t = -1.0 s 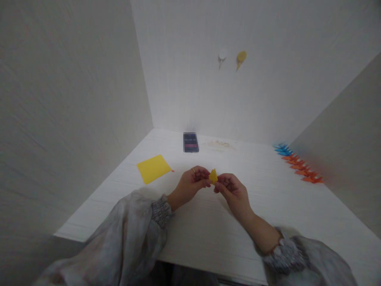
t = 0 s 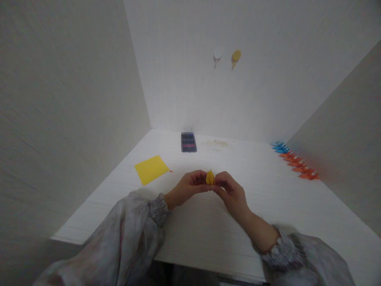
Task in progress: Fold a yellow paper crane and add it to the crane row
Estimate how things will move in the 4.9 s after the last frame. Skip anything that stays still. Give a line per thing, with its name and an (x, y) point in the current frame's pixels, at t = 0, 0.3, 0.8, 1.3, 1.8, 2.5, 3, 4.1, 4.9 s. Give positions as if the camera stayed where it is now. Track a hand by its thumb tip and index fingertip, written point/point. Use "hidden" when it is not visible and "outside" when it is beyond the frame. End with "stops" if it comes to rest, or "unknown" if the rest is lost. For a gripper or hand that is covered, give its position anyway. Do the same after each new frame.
folded yellow paper crane: (210, 178) (211, 179) (212, 183) (212, 184) (212, 183) (212, 186) (212, 186) (211, 184) (212, 177)
left hand: (212, 189)/(212, 180) (212, 187)/(211, 183) (213, 190)/(212, 185) (213, 191)/(213, 186) (214, 193)/(212, 186) (213, 194)/(211, 188) (213, 194)/(212, 189) (213, 190)/(208, 186) (211, 185)/(210, 178)
right hand: (212, 186)/(215, 184) (212, 187)/(215, 185) (218, 182)/(216, 181) (217, 183)/(219, 185) (217, 185)/(219, 187) (219, 184)/(219, 184) (220, 185)/(221, 187) (216, 182)/(216, 183) (214, 183)/(213, 180)

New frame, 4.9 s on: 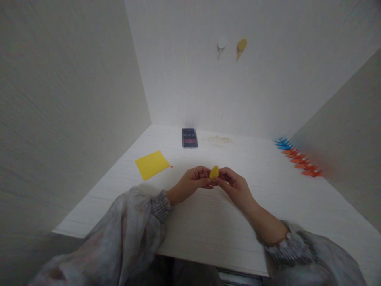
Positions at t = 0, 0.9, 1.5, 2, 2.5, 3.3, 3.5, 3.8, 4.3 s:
left hand: (213, 180)/(212, 174) (213, 179)/(209, 175) (213, 180)/(210, 172) (213, 181)/(212, 174) (213, 182)/(212, 178) (213, 183)/(211, 178) (214, 182)/(207, 174) (214, 181)/(205, 172) (213, 181)/(203, 170)
right hand: (216, 178)/(215, 176) (217, 178)/(219, 175) (216, 181)/(219, 172) (217, 182)/(217, 176) (217, 182)/(220, 181) (219, 181)/(218, 181) (216, 181)/(221, 177) (216, 181)/(225, 172) (216, 181)/(225, 172)

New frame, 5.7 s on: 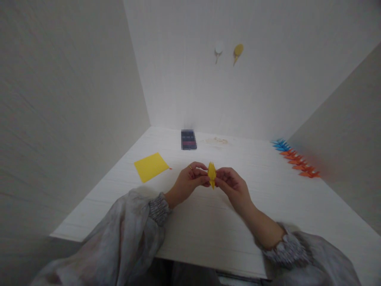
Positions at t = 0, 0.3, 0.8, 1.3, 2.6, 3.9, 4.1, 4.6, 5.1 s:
folded yellow paper crane: (212, 174) (212, 175) (212, 177) (213, 179) (212, 180) (210, 179) (209, 180) (209, 181) (209, 185)
left hand: (210, 180)/(207, 171) (210, 181)/(207, 171) (211, 182)/(209, 173) (211, 183)/(212, 177) (211, 183)/(206, 176) (212, 183)/(203, 171) (210, 183)/(202, 172) (209, 179)/(208, 178) (210, 183)/(208, 181)
right hand: (216, 180)/(217, 173) (216, 180)/(218, 174) (215, 181)/(217, 176) (215, 182)/(217, 179) (216, 187)/(214, 185) (212, 184)/(213, 183) (214, 183)/(213, 182) (215, 183)/(212, 185) (214, 185)/(213, 189)

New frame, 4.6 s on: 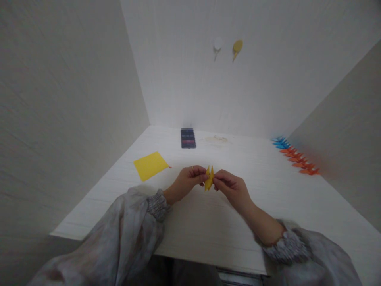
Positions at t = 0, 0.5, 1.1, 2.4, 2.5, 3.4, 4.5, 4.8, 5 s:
left hand: (208, 177)/(208, 175) (209, 180)/(207, 179) (210, 179)/(211, 180) (210, 178)/(211, 180) (211, 179)/(212, 180) (215, 186)/(212, 185) stops
right hand: (214, 180)/(211, 182) (213, 182)/(213, 186) (212, 182)/(212, 186) (215, 178)/(213, 181) (214, 177)/(214, 181) (215, 176)/(213, 183) (225, 168)/(222, 171) (212, 178)/(213, 182) (215, 174)/(214, 181)

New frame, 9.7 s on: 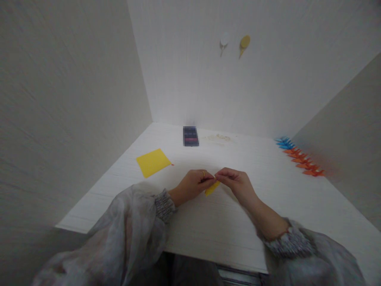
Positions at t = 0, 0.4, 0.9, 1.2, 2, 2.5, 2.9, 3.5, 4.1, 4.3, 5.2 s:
folded yellow paper crane: (212, 187) (211, 186) (213, 187) (216, 190) (214, 179) (213, 177) (213, 179) (218, 179) (212, 173) (213, 172) (212, 184)
left hand: (216, 180)/(217, 183) (216, 179)/(216, 182) (216, 180)/(217, 184) (217, 184)/(217, 187) (214, 178)/(209, 165) (213, 174)/(204, 163) (214, 178)/(204, 164) (218, 180)/(219, 174) (215, 174)/(215, 174) (216, 176)/(214, 173) (215, 180)/(217, 180)
right hand: (218, 176)/(216, 177) (216, 178)/(214, 177) (217, 177)/(217, 180) (224, 168)/(223, 174) (213, 179)/(215, 186) (214, 177)/(215, 184) (213, 179)/(214, 184) (218, 181)/(213, 181) (215, 176)/(212, 178) (216, 176)/(214, 179) (222, 177)/(218, 171)

